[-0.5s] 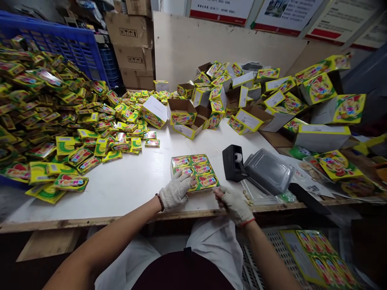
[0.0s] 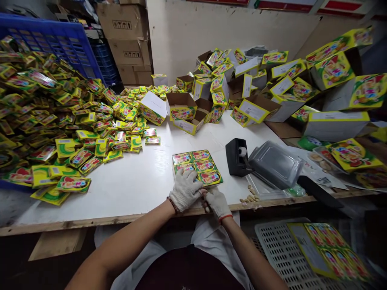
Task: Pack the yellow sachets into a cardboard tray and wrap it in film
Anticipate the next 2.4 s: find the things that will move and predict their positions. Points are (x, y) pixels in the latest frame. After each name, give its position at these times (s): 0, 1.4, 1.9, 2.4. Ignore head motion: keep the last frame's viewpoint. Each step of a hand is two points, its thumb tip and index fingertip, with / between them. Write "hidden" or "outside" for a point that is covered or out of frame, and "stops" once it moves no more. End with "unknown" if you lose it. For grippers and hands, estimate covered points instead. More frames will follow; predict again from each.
left hand: (203, 191)/(200, 185) (188, 190)/(191, 191) stops

